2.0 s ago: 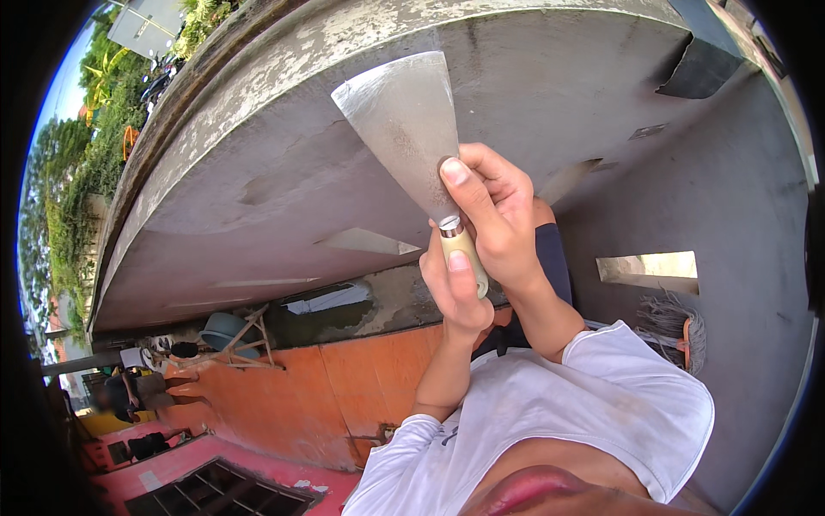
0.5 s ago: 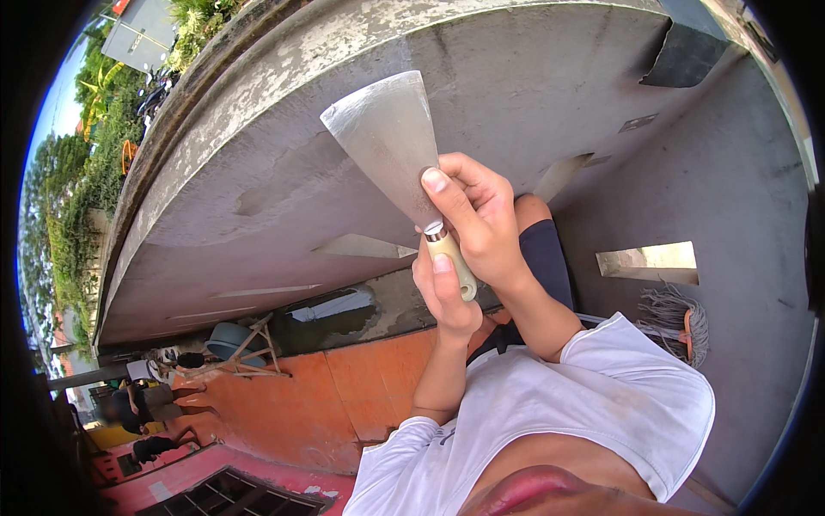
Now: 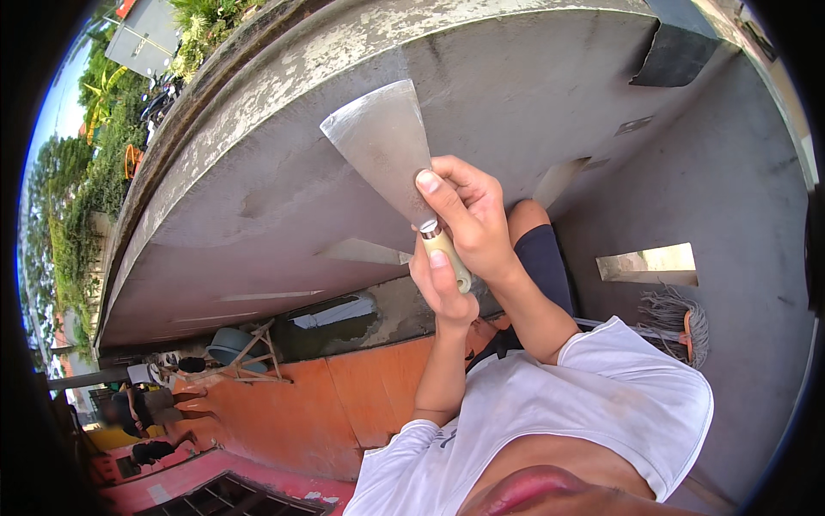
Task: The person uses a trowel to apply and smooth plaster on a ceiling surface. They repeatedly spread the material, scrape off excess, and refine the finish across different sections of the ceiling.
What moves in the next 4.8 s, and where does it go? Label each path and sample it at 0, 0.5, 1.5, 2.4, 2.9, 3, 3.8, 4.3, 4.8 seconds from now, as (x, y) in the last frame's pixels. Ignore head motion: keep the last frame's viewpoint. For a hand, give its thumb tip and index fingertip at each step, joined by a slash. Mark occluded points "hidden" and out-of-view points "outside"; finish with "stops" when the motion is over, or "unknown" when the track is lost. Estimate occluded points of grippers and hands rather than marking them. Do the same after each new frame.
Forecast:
metal putty knife with cream handle: (398, 178) (390, 161) (401, 176) (388, 160) (387, 153) (373, 215) (340, 356) (365, 363) (383, 332)
left hand: (435, 250)/(451, 212) (433, 246)/(446, 206) (436, 251)/(445, 204) (430, 248)/(445, 200) (425, 244)/(445, 210) (414, 282)/(437, 258) (365, 376)/(379, 362) (390, 383)/(404, 372) (403, 367)/(425, 353)
right hand: (423, 174)/(404, 181) (419, 167)/(398, 175) (424, 170)/(404, 179) (420, 162)/(404, 176) (407, 161)/(396, 174) (399, 193)/(398, 200) (331, 233)/(272, 207) (345, 183)/(306, 152) (449, 248)/(426, 232)

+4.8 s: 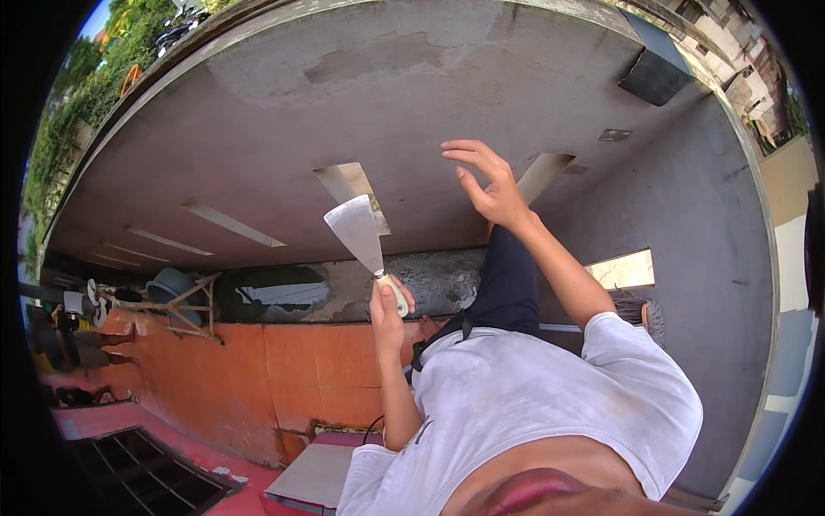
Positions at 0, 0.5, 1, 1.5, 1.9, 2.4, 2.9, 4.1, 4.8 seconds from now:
metal putty knife with cream handle: (367, 250) (465, 204) (451, 146) (437, 128) (434, 125) (434, 99) (430, 125) (438, 108) (432, 106)
left hand: (380, 288)/(400, 286) (459, 241)/(481, 248) (449, 200)/(447, 180) (451, 188)/(441, 164) (450, 175)/(443, 159) (447, 176)/(434, 147) (443, 190)/(425, 161) (447, 170)/(415, 146) (442, 179)/(410, 153)
right hand: (459, 170)/(446, 150) (495, 210)/(439, 215) (469, 158)/(443, 187) (457, 139)/(447, 168) (451, 137)/(444, 166) (459, 110)/(454, 146) (456, 128)/(452, 164) (466, 111)/(453, 152) (460, 107)/(447, 150)

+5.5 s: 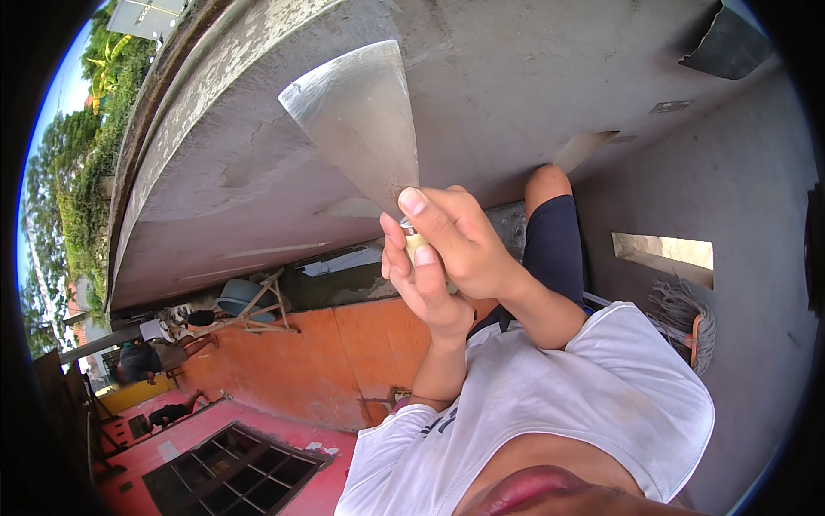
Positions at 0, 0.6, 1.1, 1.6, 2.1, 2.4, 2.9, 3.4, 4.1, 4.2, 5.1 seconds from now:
metal putty knife with cream handle: (383, 163) (369, 149) (381, 151) (390, 142) (401, 146) (397, 150) (402, 160) (386, 162) (399, 167) (392, 169) (409, 190)
left hand: (424, 254)/(403, 207) (425, 255)/(372, 203) (429, 250)/(410, 208) (434, 249)/(407, 201) (441, 235)/(442, 207) (430, 239)/(425, 203) (430, 250)/(405, 206) (423, 253)/(397, 211) (420, 255)/(389, 204) (417, 254)/(388, 205) (426, 257)/(429, 218)
right hand: (404, 198)/(406, 248) (395, 191)/(398, 248) (404, 187)/(402, 246) (413, 180)/(404, 242) (419, 170)/(404, 230) (415, 175)/(406, 233) (418, 192)/(421, 244) (409, 194)/(411, 244) (410, 195)/(410, 247) (410, 195)/(409, 247) (425, 207)/(419, 257)

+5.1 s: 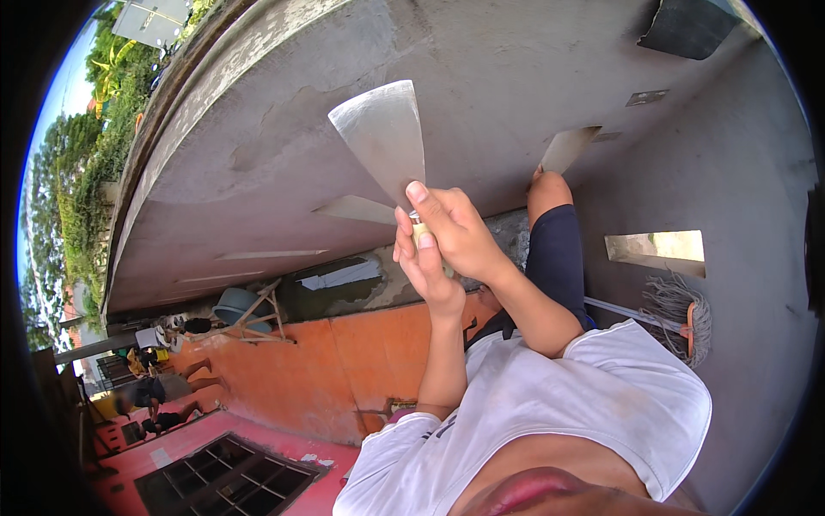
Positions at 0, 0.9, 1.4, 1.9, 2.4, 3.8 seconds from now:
metal putty knife with cream handle: (400, 175) (411, 152) (406, 155) (394, 157) (375, 136) (380, 131)
left hand: (415, 238)/(420, 205) (443, 215)/(454, 185) (438, 223)/(436, 189) (426, 224)/(414, 183) (421, 216)/(409, 176) (418, 214)/(397, 170)
right hand: (413, 185)/(409, 236) (417, 148)/(417, 197) (415, 157)/(418, 208) (406, 155)/(410, 208) (398, 138)/(401, 199) (396, 132)/(390, 197)

